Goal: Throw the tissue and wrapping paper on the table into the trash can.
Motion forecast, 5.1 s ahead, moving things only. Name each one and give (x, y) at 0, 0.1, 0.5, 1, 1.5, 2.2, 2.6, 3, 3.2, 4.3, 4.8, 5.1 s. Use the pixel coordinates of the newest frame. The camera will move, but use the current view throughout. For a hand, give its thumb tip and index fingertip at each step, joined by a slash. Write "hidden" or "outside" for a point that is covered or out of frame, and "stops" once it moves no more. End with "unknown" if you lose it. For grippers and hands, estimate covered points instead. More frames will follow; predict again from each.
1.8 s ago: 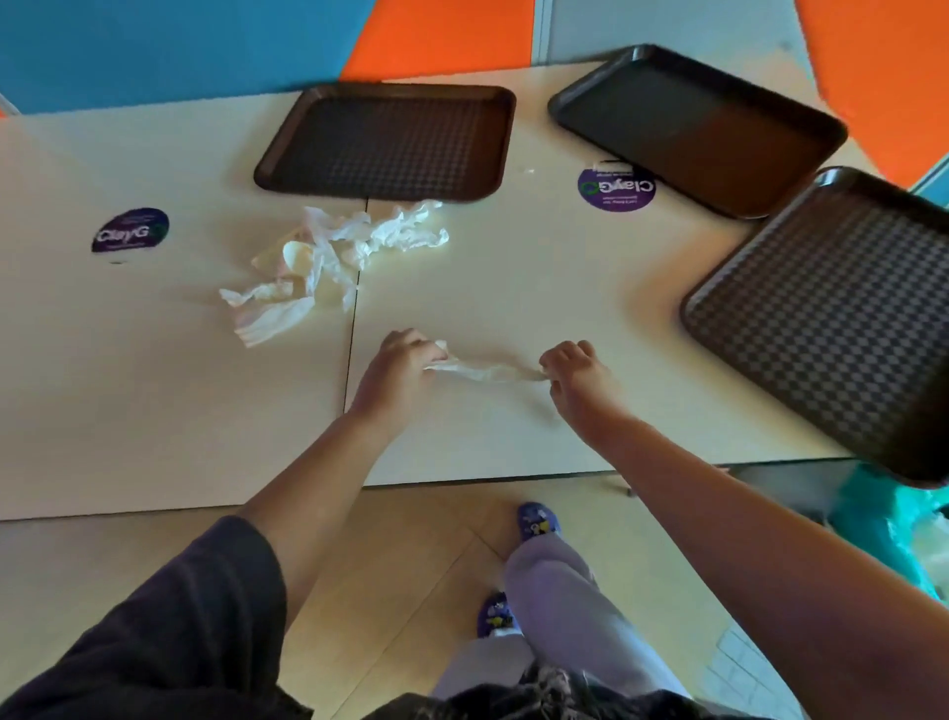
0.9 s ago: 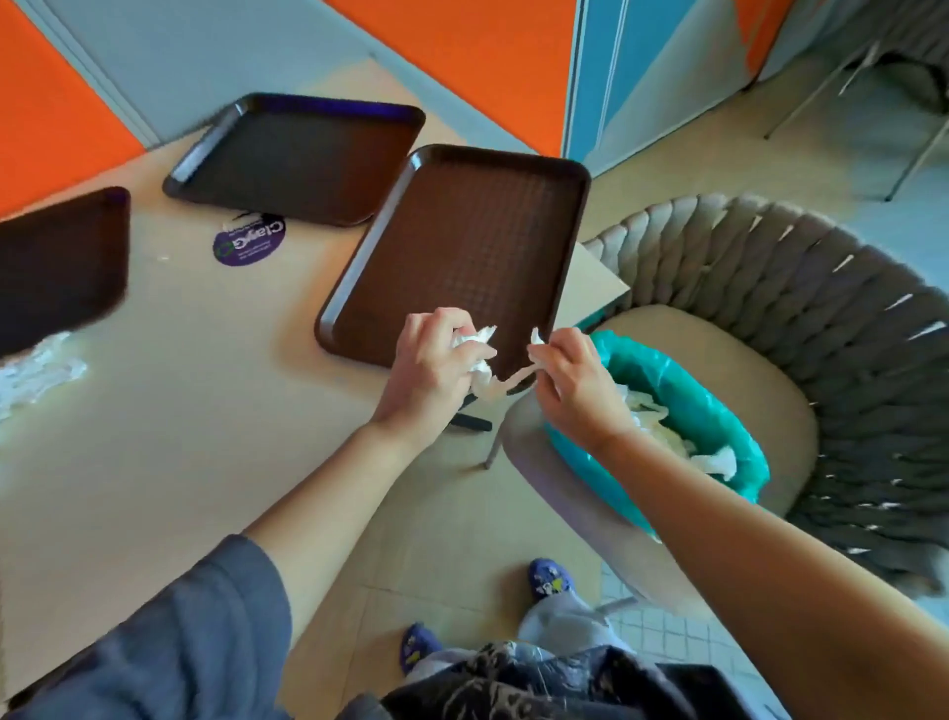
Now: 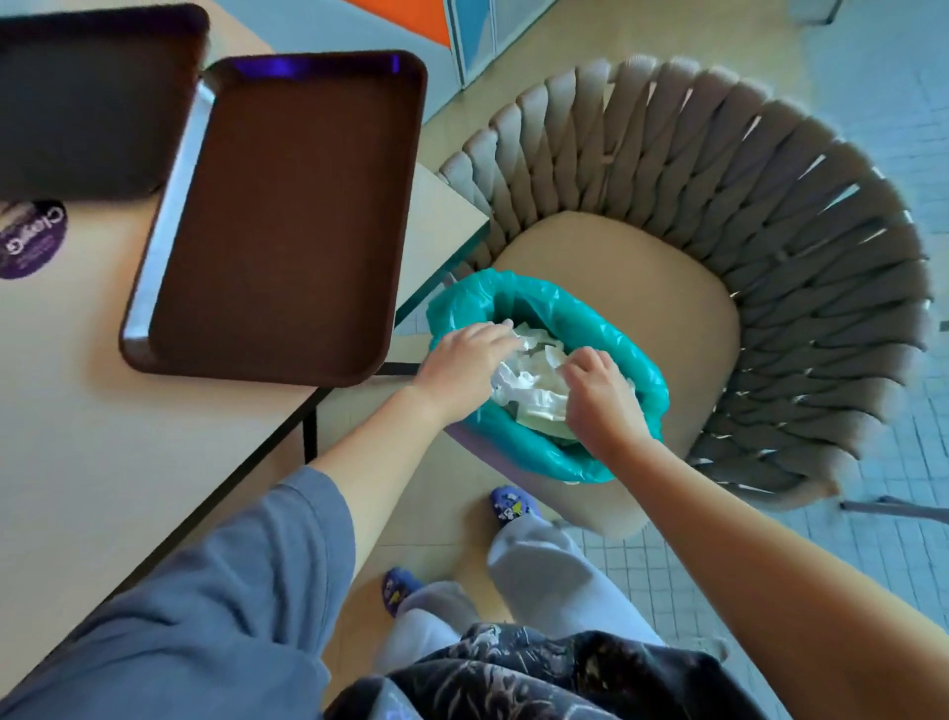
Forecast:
crumpled white tissue: outside outside outside outside outside outside outside outside outside (249, 393) (497, 354) (522, 359)
left hand: (480, 354)/(526, 323) (473, 344)/(513, 311) (274, 344)/(303, 316) outside outside outside outside outside outside (216, 429)/(214, 409) (474, 364)/(473, 355) (513, 375)/(513, 374)
right hand: (585, 392)/(571, 386) (572, 377)/(555, 369) (341, 324)/(340, 302) outside outside outside outside outside outside (307, 378)/(253, 351) (530, 360)/(529, 352) (537, 396)/(553, 360)

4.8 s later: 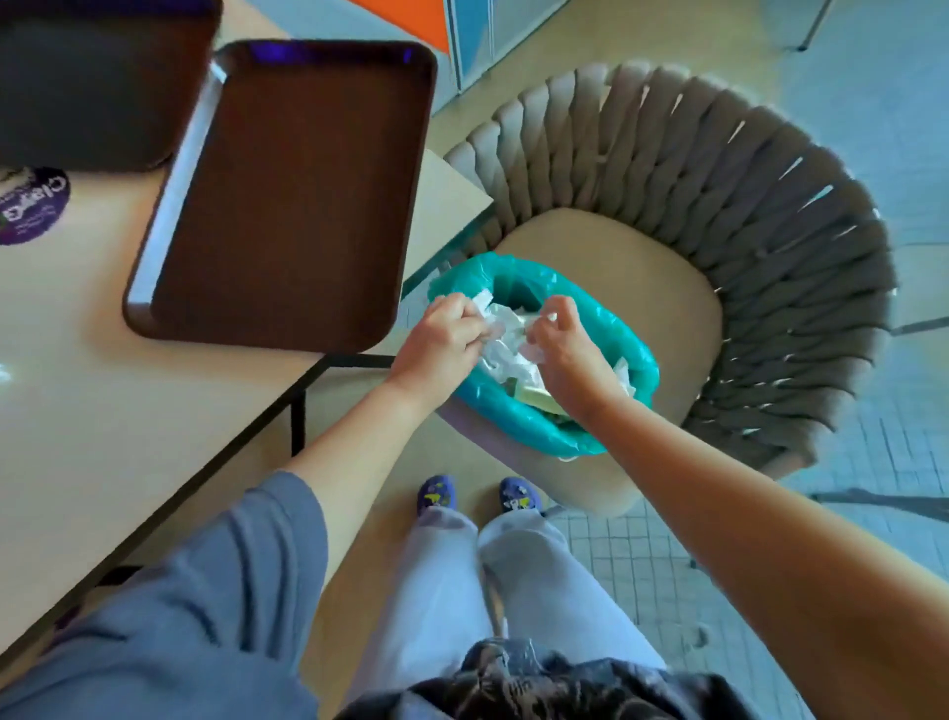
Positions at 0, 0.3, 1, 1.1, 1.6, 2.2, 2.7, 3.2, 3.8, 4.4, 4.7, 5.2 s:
crumpled white tissue: (504, 334) (525, 345) (526, 376) (526, 376) hidden hidden hidden hidden hidden hidden hidden hidden
small crumpled white tissue: outside outside outside outside outside outside outside outside outside outside outside (54, 450)
left hand: (482, 342)/(482, 334) (516, 358)/(516, 359) (495, 390)/(494, 386) (492, 383)/(491, 386) (497, 326)/(504, 319) (234, 376)/(229, 318) outside outside outside outside outside outside
right hand: (536, 340)/(534, 333) (538, 381)/(553, 348) (535, 398)/(542, 359) (539, 394)/(545, 354) (516, 351)/(529, 322) (283, 347)/(273, 288) outside outside outside outside outside (6, 466)/(3, 450)

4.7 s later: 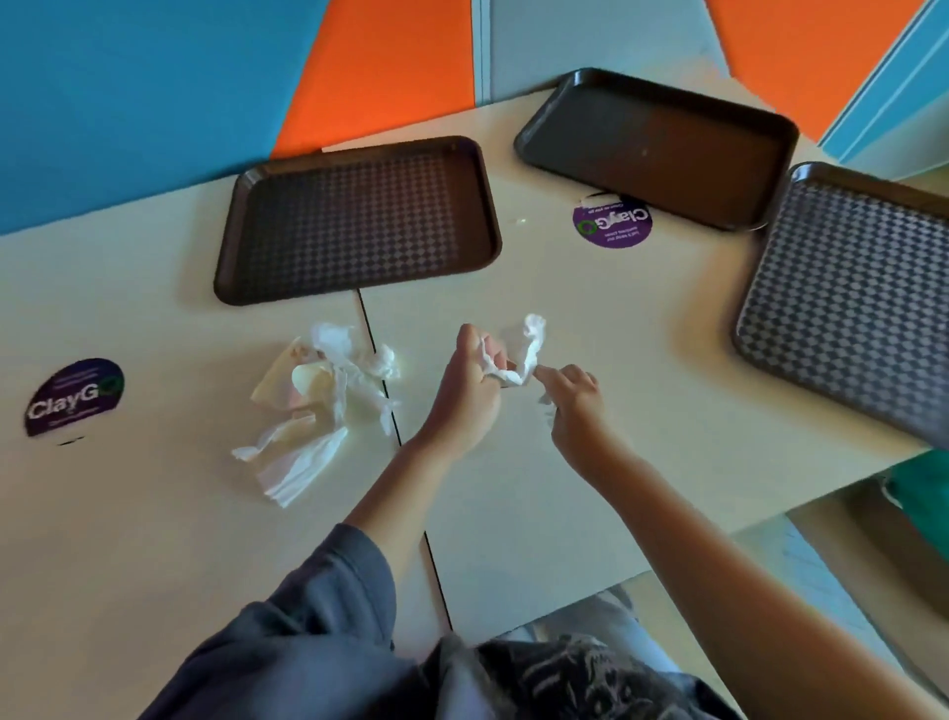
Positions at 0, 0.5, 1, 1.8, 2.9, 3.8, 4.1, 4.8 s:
small crumpled white tissue: (550, 404) (676, 432) outside outside hidden hidden hidden hidden
crumpled white tissue piece: (515, 361) (650, 396) outside outside hidden hidden hidden hidden
left hand: (484, 378)/(491, 358) (650, 395)/(663, 395) outside outside outside (531, 622)/(510, 581) (394, 602)/(376, 560) (373, 449)/(348, 411)
right hand: (575, 415)/(532, 374) (708, 438)/(670, 418) outside outside outside (602, 569)/(586, 528) (475, 558)/(462, 512) (379, 432)/(367, 406)

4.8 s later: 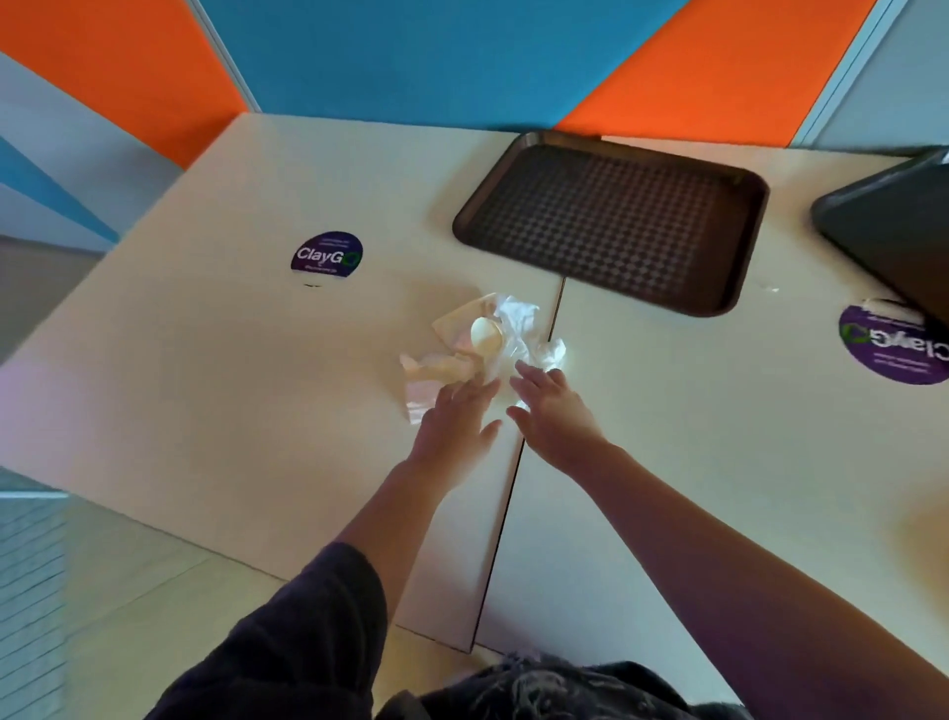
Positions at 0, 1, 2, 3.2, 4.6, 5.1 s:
folded white tissue: (424, 401) (496, 453) outside outside hidden hidden
long white tissue: (516, 327) (533, 459) outside outside hidden hidden
left hand: (499, 419)/(496, 376) (483, 473)/(506, 449) outside outside (626, 580)/(632, 526) (496, 420)/(487, 369)
right hand: (511, 409)/(513, 381) (558, 464)/(563, 465) outside outside (697, 602)/(705, 546) (543, 411)/(552, 359)

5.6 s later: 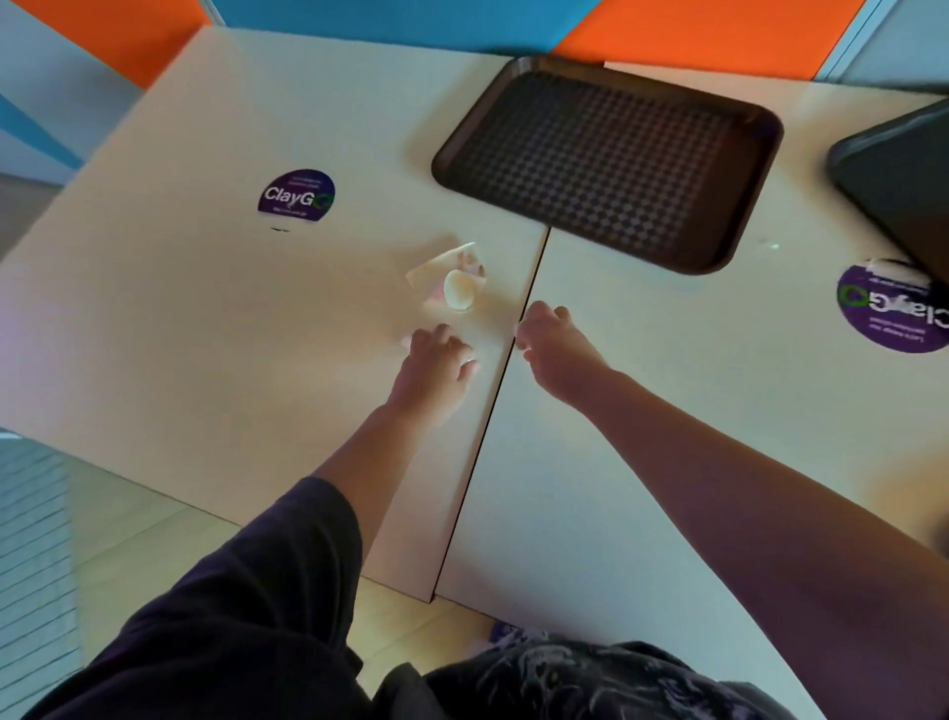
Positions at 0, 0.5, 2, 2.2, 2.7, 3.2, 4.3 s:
small twisted white tissue: (430, 341) (495, 413) outside outside outside hidden hidden
small white tissue wad: (523, 330) (582, 440) outside outside outside hidden hidden
left hand: (470, 359)/(469, 352) (500, 426)/(509, 424) outside outside outside outside (532, 455)/(526, 401)
right hand: (541, 348)/(525, 348) (601, 458)/(576, 452) outside outside outside outside (601, 490)/(627, 439)

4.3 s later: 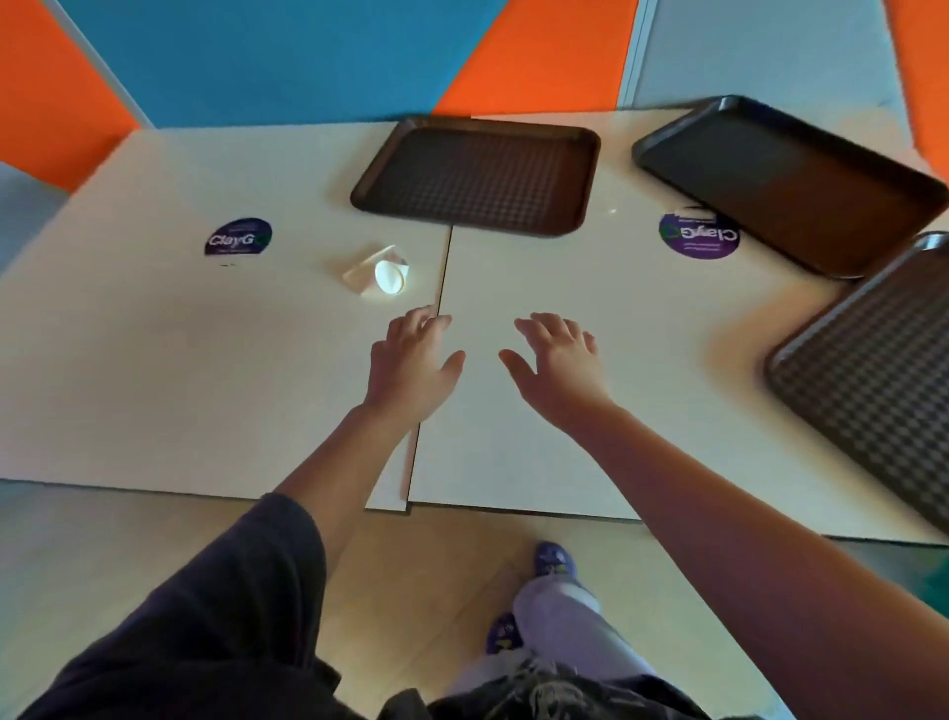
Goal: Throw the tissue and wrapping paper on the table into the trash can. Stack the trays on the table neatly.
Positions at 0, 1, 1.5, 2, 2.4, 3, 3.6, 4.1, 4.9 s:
cream paper wrapper: (378, 273) (402, 264) (507, 304) (708, 409) outside outside outside outside hidden
left hand: (456, 349)/(445, 317) (402, 288)/(410, 269) (483, 341)/(500, 336) (645, 416)/(654, 392) (873, 460)/(884, 445) outside outside outside (879, 464)/(878, 431)
right hand: (506, 350)/(519, 319) (476, 280)/(472, 262) (515, 306)/(522, 310) (721, 410)/(730, 428) outside outside outside outside outside

